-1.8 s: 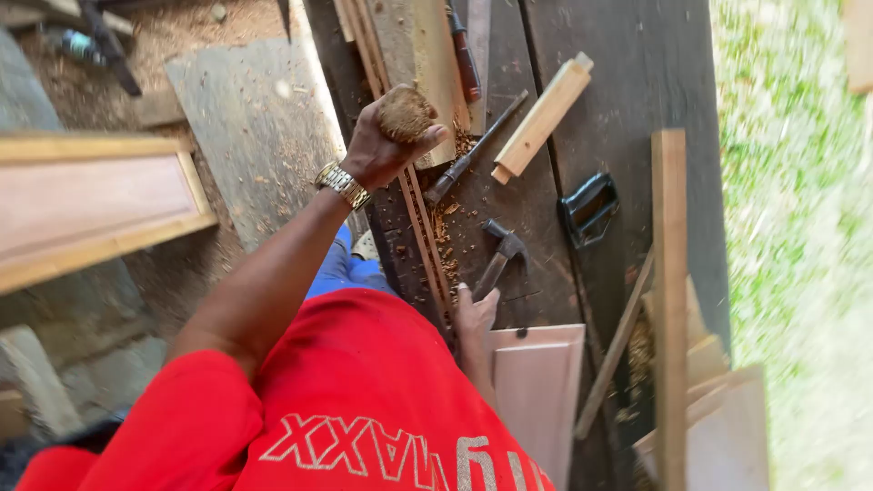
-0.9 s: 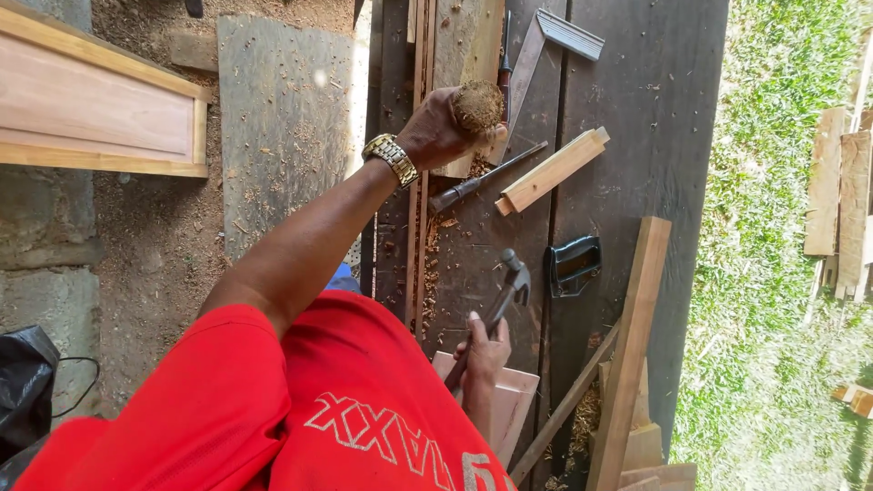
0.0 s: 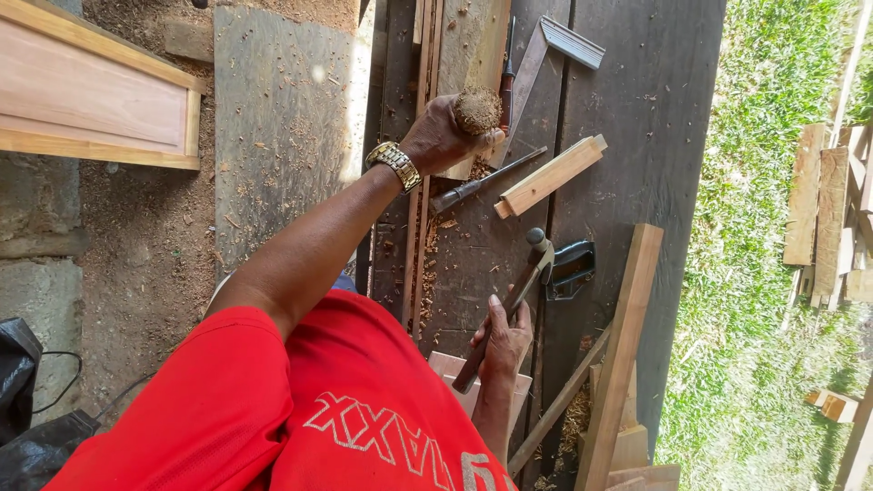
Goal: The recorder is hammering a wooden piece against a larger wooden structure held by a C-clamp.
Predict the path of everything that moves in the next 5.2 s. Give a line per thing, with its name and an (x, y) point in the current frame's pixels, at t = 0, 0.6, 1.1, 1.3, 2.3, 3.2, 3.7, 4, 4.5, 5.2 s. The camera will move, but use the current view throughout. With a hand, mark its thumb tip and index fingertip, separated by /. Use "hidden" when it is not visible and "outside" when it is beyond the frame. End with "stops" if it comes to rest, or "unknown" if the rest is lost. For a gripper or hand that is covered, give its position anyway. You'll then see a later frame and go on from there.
claw hammer: (513, 297) (518, 295) (547, 263) (569, 238) (531, 174) (528, 174) (520, 173) (549, 191) (588, 211) (537, 184)
chisel with mushroomed wooden handle: (476, 112) (470, 113) (472, 130) (473, 133) (461, 137) (470, 154) (440, 144) (436, 145) (448, 154) (469, 168)
left hand: (500, 135)/(485, 129) (497, 136)/(485, 126) (499, 154)/(490, 133) (495, 158)/(486, 139) (488, 165)/(479, 138) (491, 166)/(489, 146) (469, 163)/(472, 136) (454, 166)/(463, 140) (461, 163)/(457, 130) (491, 192)/(501, 167)
right hand: (494, 299)/(508, 285) (499, 297)/(514, 282) (520, 272)/(540, 252) (534, 254)/(555, 232) (506, 218)/(543, 179) (511, 229)/(559, 180) (519, 240)/(558, 175) (534, 238)/(590, 196) (563, 266)/(650, 229) (521, 241)/(573, 193)

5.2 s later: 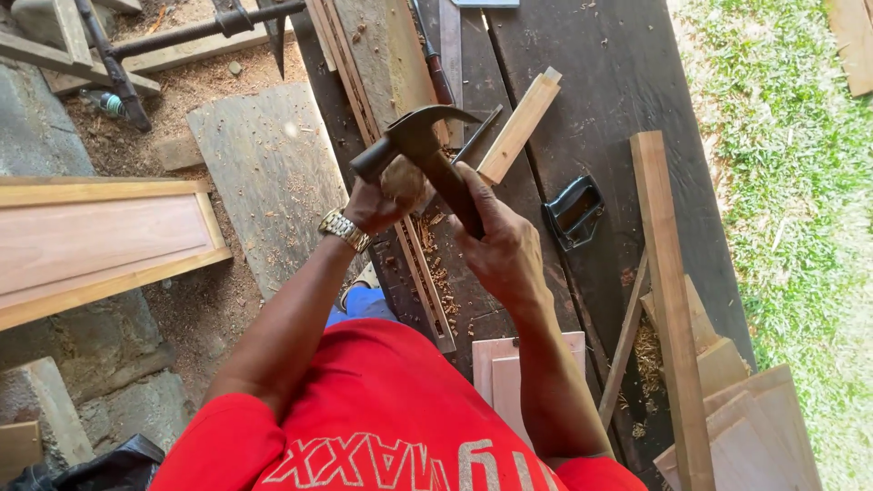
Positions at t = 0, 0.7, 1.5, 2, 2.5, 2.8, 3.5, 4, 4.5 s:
claw hammer: (436, 166) (470, 171) (474, 170) (466, 169) (435, 183) (433, 179) (426, 182) (414, 190) (415, 190)
chisel with mushroomed wooden handle: (401, 179) (397, 137) (402, 139) (401, 153) (403, 156) (403, 158) (403, 177) (390, 183) (390, 180)
left hand: (431, 191)/(429, 166) (414, 157)/(410, 144) (420, 160)/(412, 152) (427, 173)/(415, 157) (428, 181)/(418, 167) (427, 183)/(416, 162) (424, 192)/(420, 170) (417, 189)/(415, 174) (418, 196)/(417, 175)
right hand: (452, 223)/(467, 161) (471, 226)/(488, 171) (470, 226)/(486, 170) (465, 225)/(481, 169) (452, 230)/(459, 173) (448, 224)/(453, 168) (451, 235)/(457, 176) (446, 241)/(441, 177) (445, 245)/(439, 181)

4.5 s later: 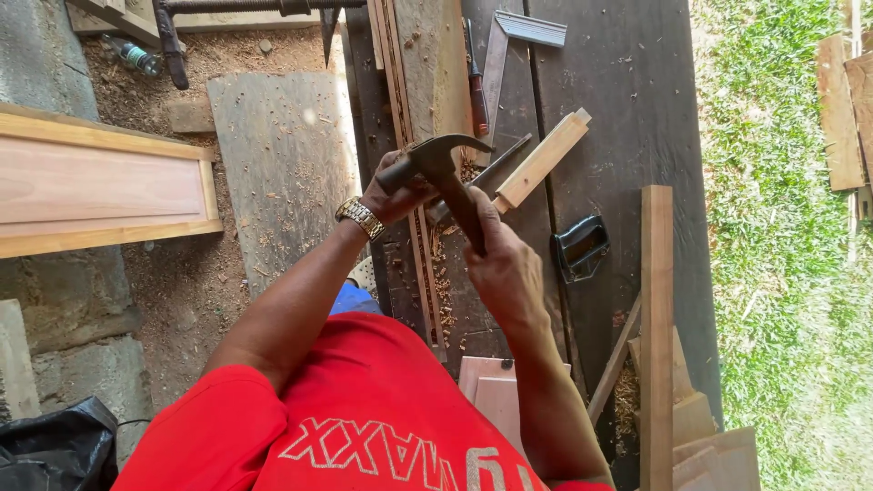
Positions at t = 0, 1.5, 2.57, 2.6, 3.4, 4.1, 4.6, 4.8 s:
claw hammer: (452, 188) (521, 179) (520, 177) (520, 177) (471, 196) (477, 191) (464, 195) (452, 200)
chisel with mushroomed wooden handle: (416, 175) (436, 153) (438, 163) (438, 163) (433, 175) (430, 172) (414, 174) (413, 189)
left hand: (442, 195)/(443, 174) (456, 178)/(451, 158) (462, 186)/(449, 167) (462, 187)/(450, 167) (456, 199)/(450, 182) (452, 200)/(449, 179) (442, 201)/(441, 182) (443, 203)/(441, 181)
right hand: (472, 247)/(479, 183) (505, 233)/(537, 181) (504, 232)/(537, 177) (504, 232)/(536, 177) (484, 244)/(497, 188) (480, 238)/(496, 185) (484, 241)/(489, 181) (481, 248)/(483, 186)

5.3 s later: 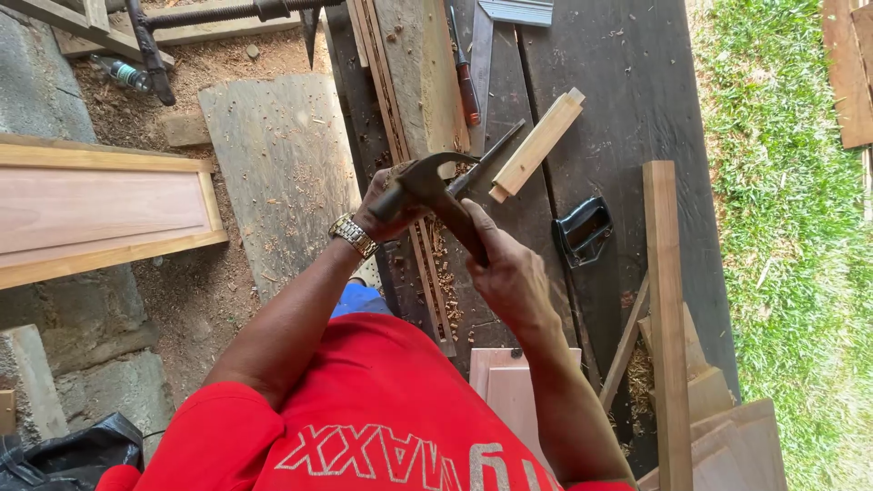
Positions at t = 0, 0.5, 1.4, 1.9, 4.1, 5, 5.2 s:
claw hammer: (447, 207) (477, 219) (473, 291) (464, 269) outside (477, 351) (484, 382)
chisel with mushroomed wooden handle: (405, 180) (419, 190) (403, 179) (387, 151) hidden outside outside
left hand: (420, 194)/(427, 179) (444, 206)/(442, 195) (437, 201)/(429, 195) (425, 181)/(417, 169) outside outside outside
right hand: (477, 253)/(476, 195) (483, 262)/(503, 215) (453, 310)/(466, 306) (451, 288)/(468, 290) outside (455, 347)/(469, 361) (462, 378)/(465, 392)

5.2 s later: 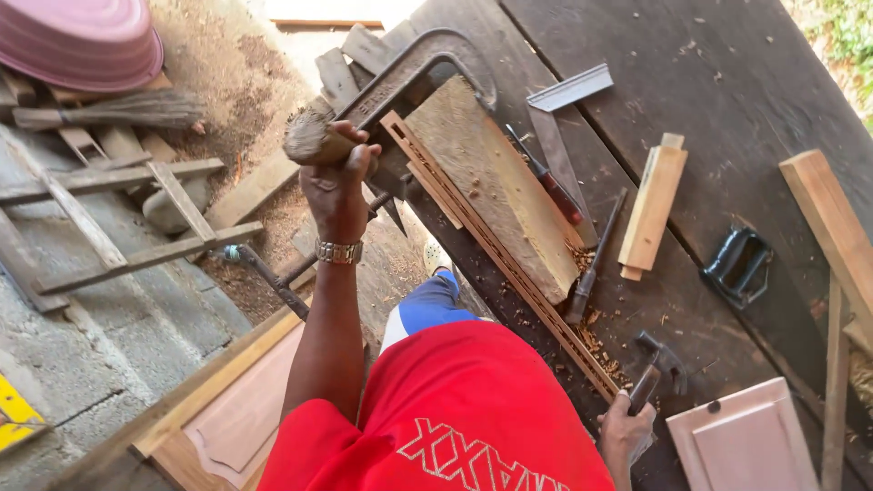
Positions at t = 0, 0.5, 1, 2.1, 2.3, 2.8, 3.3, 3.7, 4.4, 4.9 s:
claw hammer: (644, 387) (633, 399) (636, 318) (591, 253) (539, 216) (483, 182) (467, 183) (424, 188) (420, 182) (427, 182)
chisel with mushroomed wooden handle: (314, 139) (372, 162) (382, 170) (391, 170) (399, 171) (374, 169) (389, 178) hidden hidden hidden
left hand: (359, 147)/(344, 127) (414, 145)/(405, 140) (425, 148)/(410, 150) (431, 148)/(417, 149) (436, 147)/(422, 148) (378, 160)/(399, 147) (437, 168)/(420, 157) (443, 160)/(429, 153) (441, 160)/(427, 152) (447, 150)/(432, 147)
right hand: (623, 389)/(629, 400) (610, 403)/(610, 413) (610, 336)/(615, 336) (571, 288)/(593, 258) (535, 264)/(564, 207) (506, 233)/(518, 172) (493, 235)/(497, 175) (468, 232)/(440, 188) (469, 231)/(446, 195) (471, 232)/(455, 189)

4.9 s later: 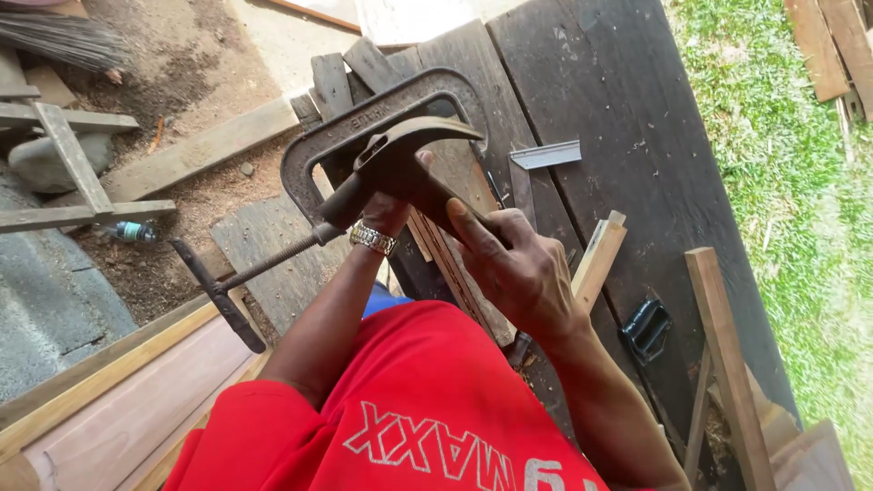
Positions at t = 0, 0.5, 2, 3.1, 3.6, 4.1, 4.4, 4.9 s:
claw hammer: (426, 188) (435, 193) (494, 227) (488, 228) (487, 227) (470, 225) (427, 207) (428, 201)
chisel with mushroomed wooden handle: hidden (386, 160) (368, 176) (364, 182) (364, 183) (371, 184) (369, 175) hidden
left hand: (431, 160)/(415, 155) (427, 160)/(412, 151) (412, 167)/(398, 164) (409, 171)/(394, 167) (410, 171)/(395, 170) (384, 169)/(392, 168) (410, 171)/(401, 163) (428, 166)/(415, 163)
right hand: (458, 242)/(457, 199) (462, 239)/(457, 197) (506, 283)/(518, 239) (501, 282)/(513, 238) (501, 283)/(513, 240) (490, 272)/(493, 229) (467, 253)/(451, 210) (466, 250)/(446, 204)

